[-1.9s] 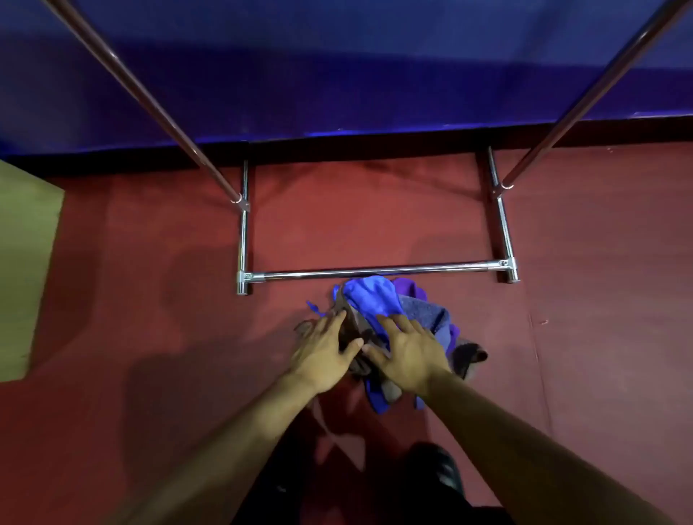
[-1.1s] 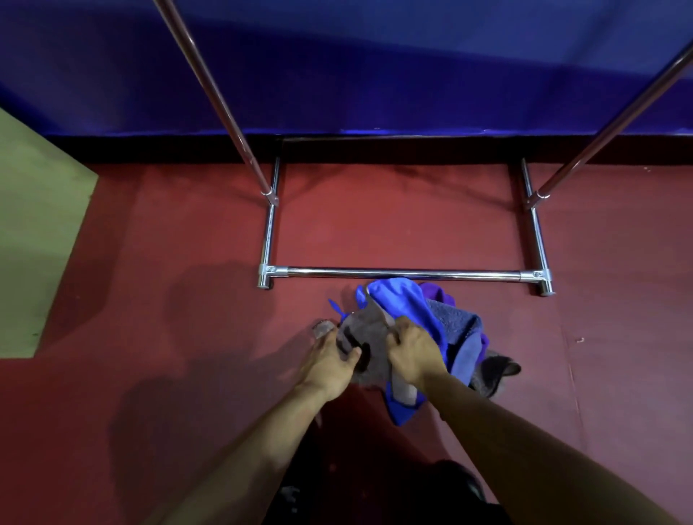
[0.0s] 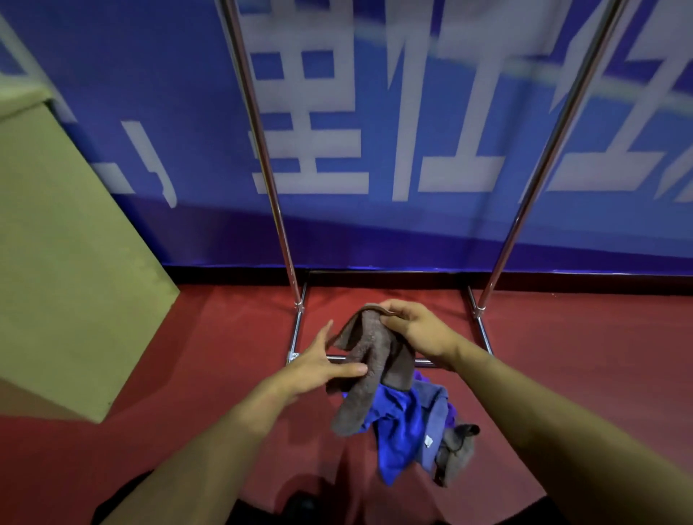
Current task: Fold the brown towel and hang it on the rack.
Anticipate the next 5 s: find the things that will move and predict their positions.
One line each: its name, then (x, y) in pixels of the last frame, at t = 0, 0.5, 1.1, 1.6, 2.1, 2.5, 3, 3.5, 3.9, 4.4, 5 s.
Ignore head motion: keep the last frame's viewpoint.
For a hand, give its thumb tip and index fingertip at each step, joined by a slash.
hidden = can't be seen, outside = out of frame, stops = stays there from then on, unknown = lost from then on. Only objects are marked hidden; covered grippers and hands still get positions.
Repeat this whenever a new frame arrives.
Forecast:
brown towel: (374, 357) (389, 357) (381, 329) (379, 323) (377, 324) (388, 316) (400, 315) (403, 300) (398, 297) (400, 295) (396, 303)
left hand: (368, 371)/(338, 325) (381, 347)/(384, 347) (380, 287)/(390, 292) (368, 276)/(384, 287) (354, 275)/(363, 288) (323, 278)/(329, 280) (318, 263)/(296, 255) (303, 242)/(296, 245) (304, 268)/(298, 247) (304, 262)/(298, 254) (317, 276)/(294, 237)
right hand: (384, 321)/(373, 320) (412, 304)/(411, 311) (424, 316)/(385, 347) (405, 309)/(382, 334) (421, 306)/(405, 307) (456, 287)/(447, 280) (485, 257)/(485, 274) (501, 240)/(518, 274) (490, 249)/(482, 262) (496, 249)/(493, 271) (481, 269)/(485, 256)

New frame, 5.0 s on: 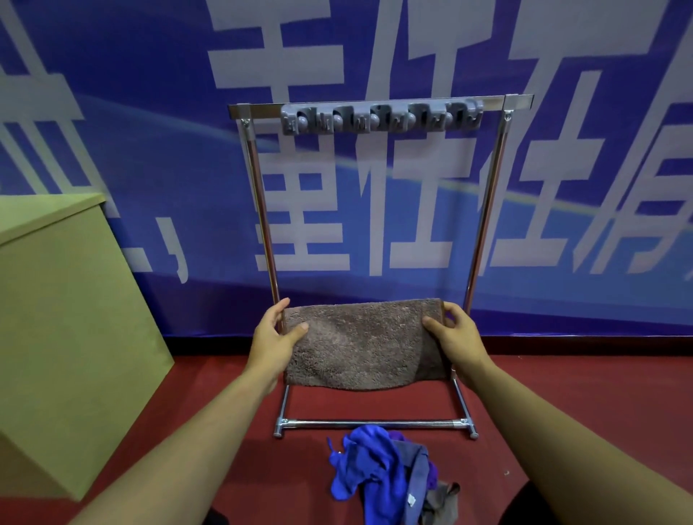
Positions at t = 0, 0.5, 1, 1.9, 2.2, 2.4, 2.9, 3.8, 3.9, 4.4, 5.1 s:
brown towel: (366, 344) (366, 343) (350, 368) (353, 387) (353, 378) (353, 389) (361, 364) (363, 348) (362, 348) (365, 346) (368, 340)
left hand: (308, 326)/(292, 298) (306, 334)/(307, 331) (332, 316)/(331, 317) (340, 326)/(325, 324) (321, 312)/(310, 327) (308, 309)/(309, 326) (307, 324)/(358, 352) (336, 310)/(337, 319) (336, 311)/(336, 318) (330, 306)/(322, 304) (347, 322)/(334, 296)
right hand: (425, 319)/(427, 310) (426, 322)/(442, 307) (417, 327)/(429, 317) (363, 373)/(360, 366) (361, 353)/(355, 330) (363, 331)/(351, 315) (373, 331)/(373, 299) (391, 316)/(393, 303) (392, 320)/(394, 302) (393, 310)/(397, 304) (391, 320)/(400, 291)

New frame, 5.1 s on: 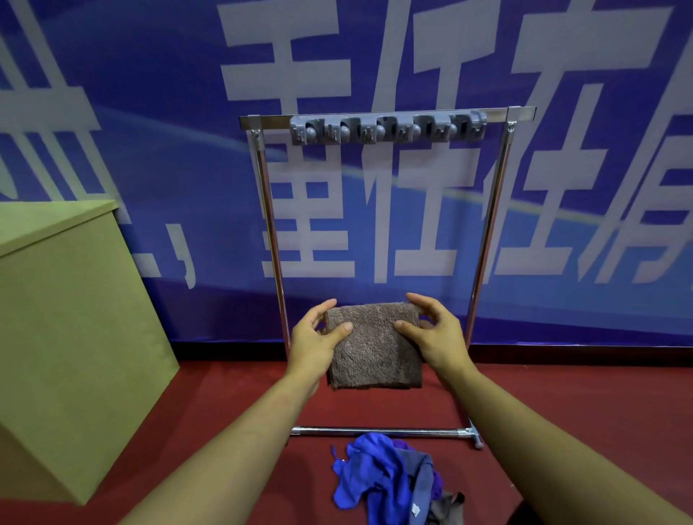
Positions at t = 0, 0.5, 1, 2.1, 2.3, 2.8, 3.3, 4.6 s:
brown towel: (374, 345) (374, 347) (372, 349) (374, 372) (374, 365) (371, 381) (356, 415) (370, 378)
left hand: (353, 328)/(340, 301) (354, 324)/(341, 300) (343, 330)/(344, 321) (330, 345)/(380, 357) (322, 335)/(370, 343) (358, 344)/(363, 345) (375, 382)/(375, 381) (368, 354)/(376, 354)
right hand: (396, 325)/(405, 297) (398, 322)/(407, 300) (396, 323)/(395, 313) (360, 348)/(348, 325) (364, 347)/(357, 328) (360, 362)/(374, 333) (364, 341)/(383, 351) (376, 324)/(388, 336)

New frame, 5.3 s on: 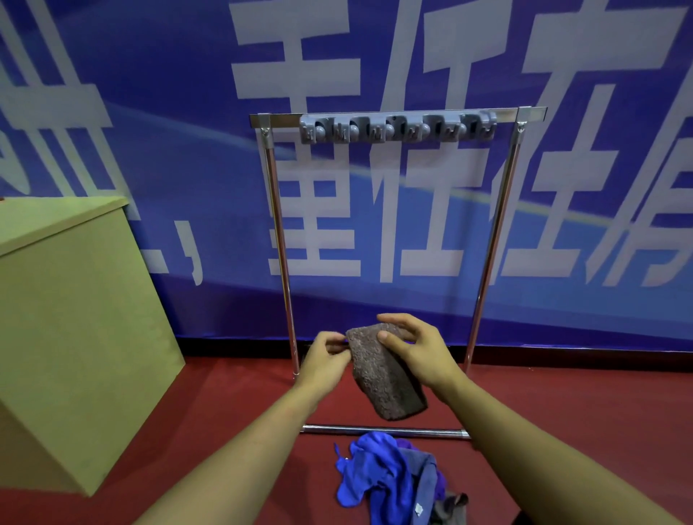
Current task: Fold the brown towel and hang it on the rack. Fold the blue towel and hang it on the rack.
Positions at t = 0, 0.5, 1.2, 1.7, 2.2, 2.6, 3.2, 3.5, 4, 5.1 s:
brown towel: (384, 371) (383, 360) (388, 354) (382, 348) (368, 326) (358, 292) (311, 119) (304, 117) (309, 152) (310, 165)
left hand: (353, 350)/(350, 341) (360, 332)/(368, 335) (386, 336)/(384, 323) (372, 328)/(380, 325) (362, 314)/(373, 312) (358, 291)/(362, 282) (283, 134)/(288, 119) (275, 126)/(279, 113) (298, 163)/(303, 165) (351, 329)/(343, 313)
right hand: (380, 334)/(378, 319) (382, 330)/(386, 311) (385, 322)/(393, 307) (398, 305)/(408, 297) (363, 313)/(368, 303) (355, 291)/(358, 274) (342, 132)/(333, 122) (333, 129)/(323, 119) (319, 159)/(315, 157) (370, 331)/(376, 315)

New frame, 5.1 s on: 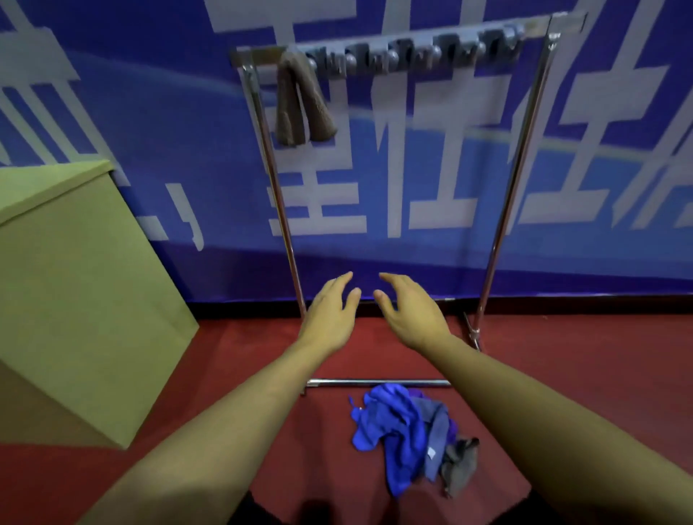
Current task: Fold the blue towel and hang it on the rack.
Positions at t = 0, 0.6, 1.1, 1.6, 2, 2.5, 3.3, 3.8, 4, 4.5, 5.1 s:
blue towel: (384, 412) (384, 412) (384, 412) (389, 402) (380, 381) (379, 359) (364, 314) (378, 318) (380, 324) (378, 329) (382, 321)
left hand: (356, 290)/(348, 273) (376, 380)/(371, 364) (379, 405)/(374, 390) (381, 405)/(374, 395) (368, 357)/(361, 350) (342, 314)/(339, 318) (342, 312)/(367, 327) (327, 295)/(340, 306) (324, 293)/(341, 305) (319, 293)/(325, 310) (319, 299)/(323, 291)
right hand: (377, 291)/(384, 273) (396, 392)/(402, 385) (390, 411)/(396, 398) (390, 398)/(396, 404) (378, 346)/(380, 354) (385, 297)/(381, 305) (358, 275)/(360, 253) (377, 273)/(386, 249) (388, 276)/(400, 249) (422, 279)/(425, 266) (434, 275)/(434, 285)

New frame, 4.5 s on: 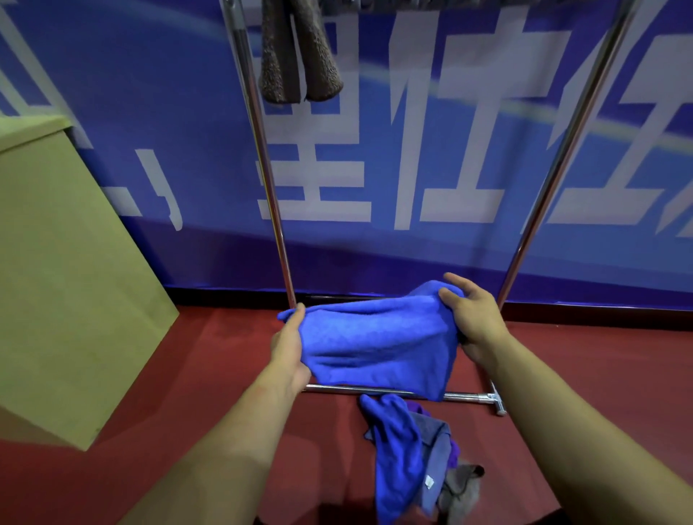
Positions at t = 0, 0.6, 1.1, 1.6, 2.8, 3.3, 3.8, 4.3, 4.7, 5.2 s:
blue towel: (379, 343) (385, 334) (385, 325) (388, 315) (389, 307) (389, 320) (386, 327) stops
left hand: (309, 301)/(316, 319) (310, 307)/(314, 298) (311, 307)/(306, 284) (301, 293)/(300, 283) (323, 300)/(300, 258) (317, 310)/(289, 270) (307, 303)/(304, 289) (302, 302)/(297, 290) (306, 306)/(303, 293) (316, 324)/(312, 306)
right hand: (439, 291)/(443, 274) (455, 288)/(454, 299) (466, 289)/(467, 272) (473, 279)/(477, 276) (462, 291)/(486, 252) (465, 292)/(495, 257) (462, 301)/(466, 293) (464, 320)/(461, 312) (470, 300)/(466, 294) (458, 318)/(461, 310)

